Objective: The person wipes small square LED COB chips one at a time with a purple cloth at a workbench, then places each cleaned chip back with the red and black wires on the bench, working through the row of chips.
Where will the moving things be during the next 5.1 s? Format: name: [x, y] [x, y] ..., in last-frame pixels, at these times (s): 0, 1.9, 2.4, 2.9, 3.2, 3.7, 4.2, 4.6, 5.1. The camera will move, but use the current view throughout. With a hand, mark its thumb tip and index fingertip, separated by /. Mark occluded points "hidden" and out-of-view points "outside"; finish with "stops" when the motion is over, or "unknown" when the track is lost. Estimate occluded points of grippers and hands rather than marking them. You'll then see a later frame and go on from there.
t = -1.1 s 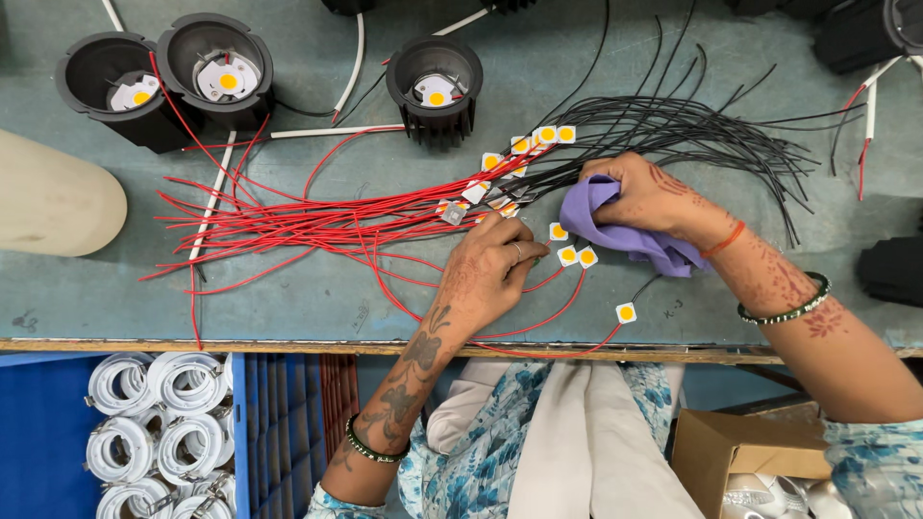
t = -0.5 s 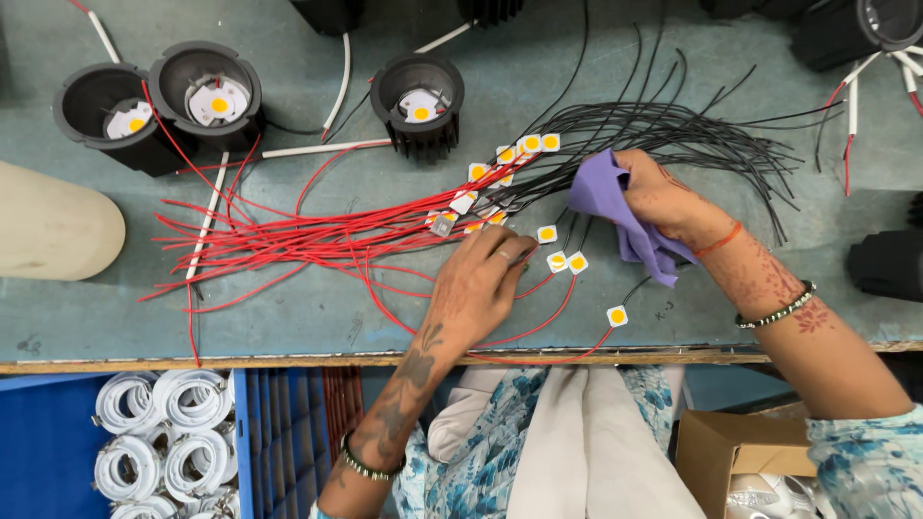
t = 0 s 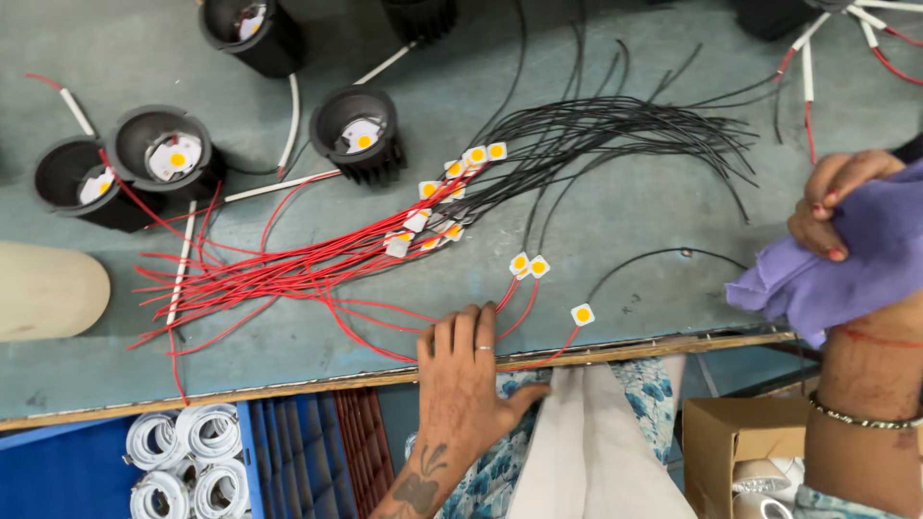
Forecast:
purple cloth: [844, 259] [776, 303] [773, 302] [756, 303] [753, 303] [764, 304] [792, 299] [804, 296] [796, 297]
small bunch of wired LED chips: [537, 274] hidden outside outside outside outside outside stops
square LED chip with wires: hidden hidden hidden hidden hidden hidden hidden [410, 270] [354, 162]
right hand: [880, 188]/[840, 216] [800, 249]/[768, 247] [791, 250]/[766, 247] [749, 275]/[749, 261] [752, 268]/[748, 259] [795, 250]/[766, 244] [823, 249]/[798, 239] [828, 250]/[807, 238] [820, 252]/[804, 234]

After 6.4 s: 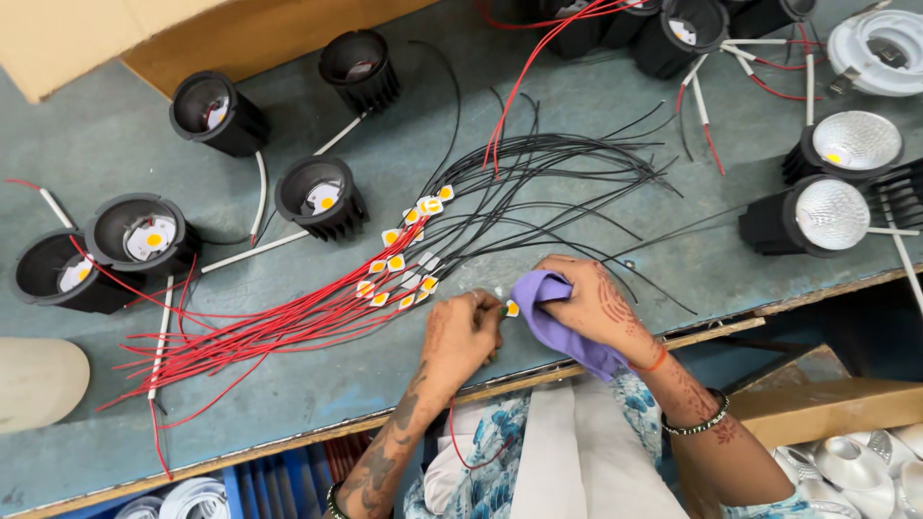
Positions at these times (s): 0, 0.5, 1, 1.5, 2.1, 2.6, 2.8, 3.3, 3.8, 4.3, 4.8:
purple cloth: [560, 320] [560, 324] [562, 327] [573, 329] [571, 328] [570, 330] [571, 330] [566, 333] [588, 315] [577, 321] [576, 321]
left hand: [496, 311]/[500, 311] [494, 329]/[493, 322] stops
right hand: [540, 303]/[532, 282] [538, 312]/[538, 292] [543, 323]/[548, 296] [549, 317]/[553, 294] [548, 316]/[555, 299] [545, 316]/[553, 298] [547, 318]/[553, 299] [545, 320]/[551, 299] [564, 297]/[556, 288] [553, 311]/[557, 291] [551, 310]/[556, 290]

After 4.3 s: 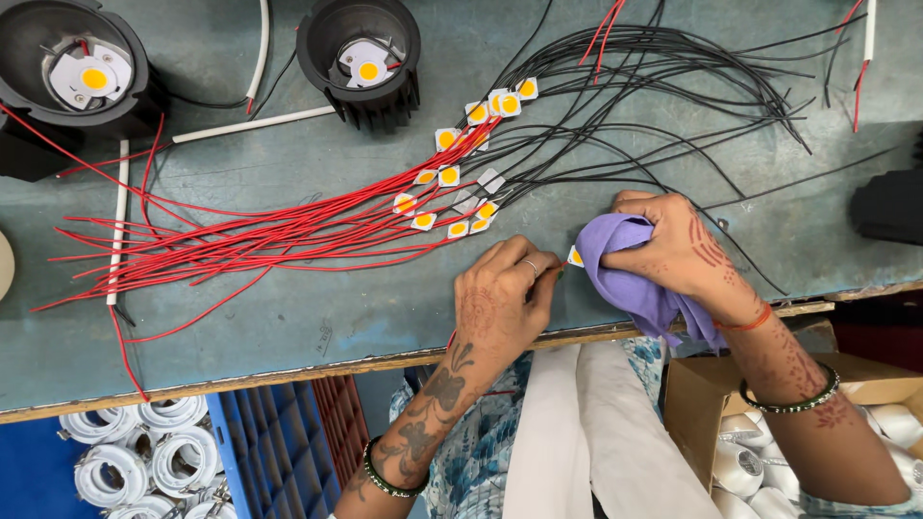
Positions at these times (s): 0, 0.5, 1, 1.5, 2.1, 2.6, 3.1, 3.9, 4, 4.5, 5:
purple cloth: [632, 274] [629, 272] [626, 273] [636, 262] [636, 264] [634, 263] [630, 264] [602, 254] [581, 267] stops
square LED chip with wires: [459, 228] [459, 228] [459, 228] [459, 228] [459, 228] [459, 228] [490, 234] [532, 256] [532, 255] hidden hidden
square LED chip with wires: hidden hidden hidden hidden hidden [474, 222] [457, 229] [463, 243] stops
left hand: [552, 275]/[557, 267] [552, 273]/[556, 264] [550, 274]/[554, 264] [550, 270]/[553, 264] [551, 273]/[555, 265] [444, 249]/[440, 231] [438, 270]/[446, 254] [497, 288]/[513, 260] [499, 290]/[515, 257] [514, 273]/[515, 259] [515, 272]/[517, 262]
right hand: [607, 258]/[614, 236] [603, 256]/[612, 234] [603, 256]/[610, 232] [622, 231]/[617, 214] [614, 237]/[609, 221] [621, 232]/[606, 221] [612, 232]/[605, 223] [584, 236]/[576, 217] [565, 248]/[553, 225] [555, 262]/[556, 234] [560, 254]/[568, 226]

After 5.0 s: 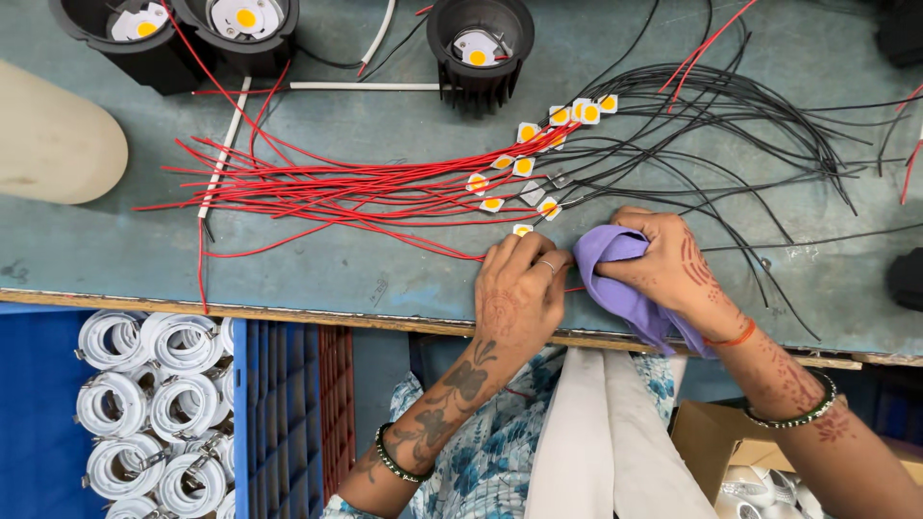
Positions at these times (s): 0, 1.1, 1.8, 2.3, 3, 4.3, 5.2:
purple cloth: [620, 285] [615, 282] [617, 285] [646, 270] [639, 267] [633, 261] [611, 228]
right hand: [601, 267]/[612, 243] [595, 261]/[610, 242] [596, 266]/[606, 245] [631, 238]/[620, 219] [610, 247]/[618, 220] [602, 240]/[609, 215] [586, 231]/[593, 192]

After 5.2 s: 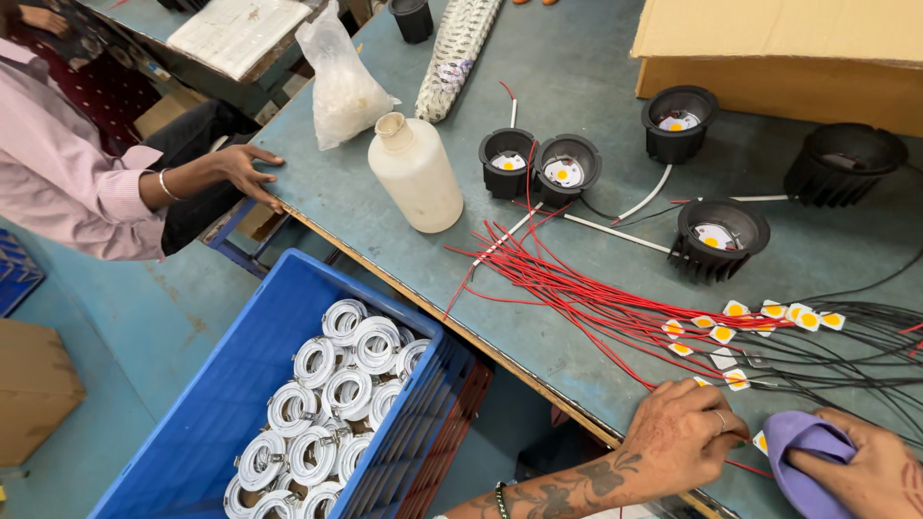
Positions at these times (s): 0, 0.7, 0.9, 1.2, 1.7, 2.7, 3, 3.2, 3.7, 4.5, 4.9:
purple cloth: [805, 458] [808, 475] [805, 466] [805, 468] [801, 496] outside [830, 518] outside [827, 510] [814, 503] outside
square LED chip with wires: [761, 443] [758, 442] [758, 440] [759, 440] [744, 441] [788, 459] [777, 461] [788, 460] [779, 460] stops
left hand: [727, 441]/[734, 445] [725, 440]/[732, 444] [722, 438]/[733, 443] [723, 437]/[733, 441] [717, 440]/[729, 436] [745, 463]/[760, 457] [738, 459]/[755, 455] [740, 461]/[759, 456] [734, 454]/[744, 441] [734, 453]/[740, 450] [708, 417]/[715, 408]
right hand: [770, 445]/[792, 411] [778, 451]/[788, 429] [776, 447]/[783, 423] [775, 449]/[782, 426] [772, 458]/[785, 428] [833, 483]/[829, 453] [807, 475]/[816, 449] [874, 475]/[875, 447] [820, 475]/[820, 446] [801, 471]/[811, 451] [915, 473]/[921, 456]

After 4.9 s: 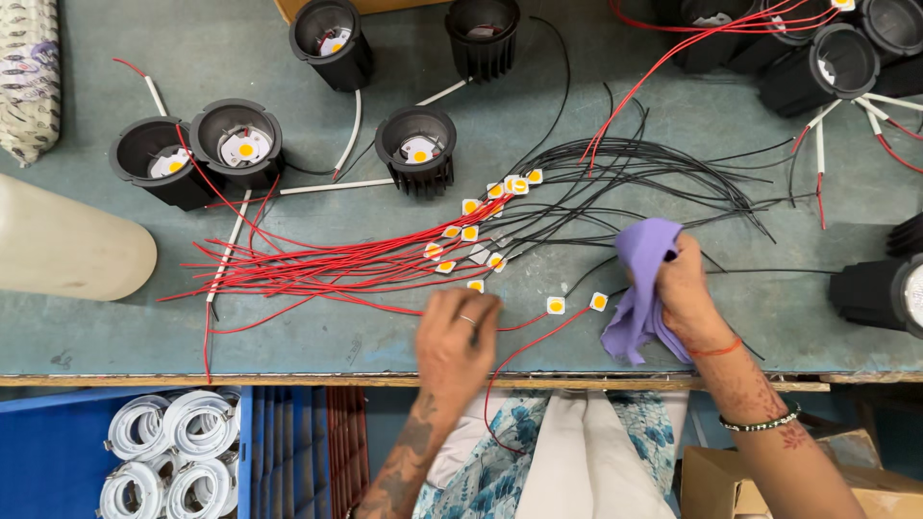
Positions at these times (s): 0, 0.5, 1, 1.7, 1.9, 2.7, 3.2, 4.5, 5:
purple cloth: [643, 288] [626, 302] [562, 303] [599, 307] [606, 308] [615, 300] [608, 287] [585, 278] [583, 271]
square LED chip with wires: [475, 287] [477, 289] [500, 264] [531, 229] stops
left hand: [495, 308]/[495, 299] [468, 305]/[462, 296] [492, 330]/[508, 311] [532, 310]/[543, 290] [535, 309]/[538, 296] [541, 301]/[540, 297] stops
right hand: [632, 253]/[630, 240] [617, 281]/[607, 264] [544, 278]/[520, 262] [585, 294]/[570, 276] [590, 299]/[578, 279] [585, 285]/[586, 264] [579, 284]/[571, 265] [560, 274]/[562, 258] [554, 276]/[555, 256]

